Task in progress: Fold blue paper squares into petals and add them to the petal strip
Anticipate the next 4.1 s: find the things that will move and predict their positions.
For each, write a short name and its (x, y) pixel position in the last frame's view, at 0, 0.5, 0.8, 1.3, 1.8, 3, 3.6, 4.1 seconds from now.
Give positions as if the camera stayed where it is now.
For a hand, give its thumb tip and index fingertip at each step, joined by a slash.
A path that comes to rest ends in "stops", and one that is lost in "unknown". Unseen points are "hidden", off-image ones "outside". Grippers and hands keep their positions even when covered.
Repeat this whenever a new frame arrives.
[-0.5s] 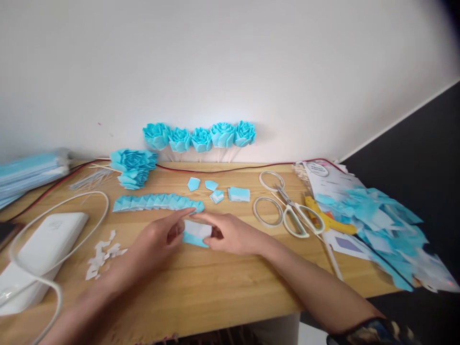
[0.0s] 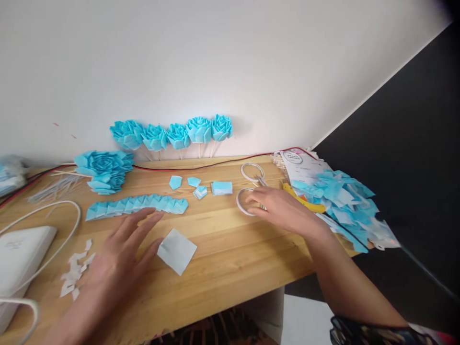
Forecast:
white tape roll: (249, 201) (223, 228) (209, 234) (199, 218) (205, 224) (189, 219) stops
white-handled scissors: (266, 187) (266, 187) (266, 187) (266, 187) (266, 187) (273, 195) (280, 200) (229, 278)
left hand: (158, 238)/(163, 214) (193, 230)/(205, 219) (193, 239)/(201, 243) (176, 237)/(188, 247) (187, 235)/(186, 256) (165, 244)/(188, 243) (181, 260)/(191, 245) (176, 256)/(195, 237)
right hand: (250, 207)/(251, 209) (244, 240)/(239, 238) (221, 232)/(221, 233) (218, 206)/(208, 216) (223, 207)/(220, 226) (275, 204)/(278, 198) (278, 213)/(265, 196) (245, 296)/(213, 283)

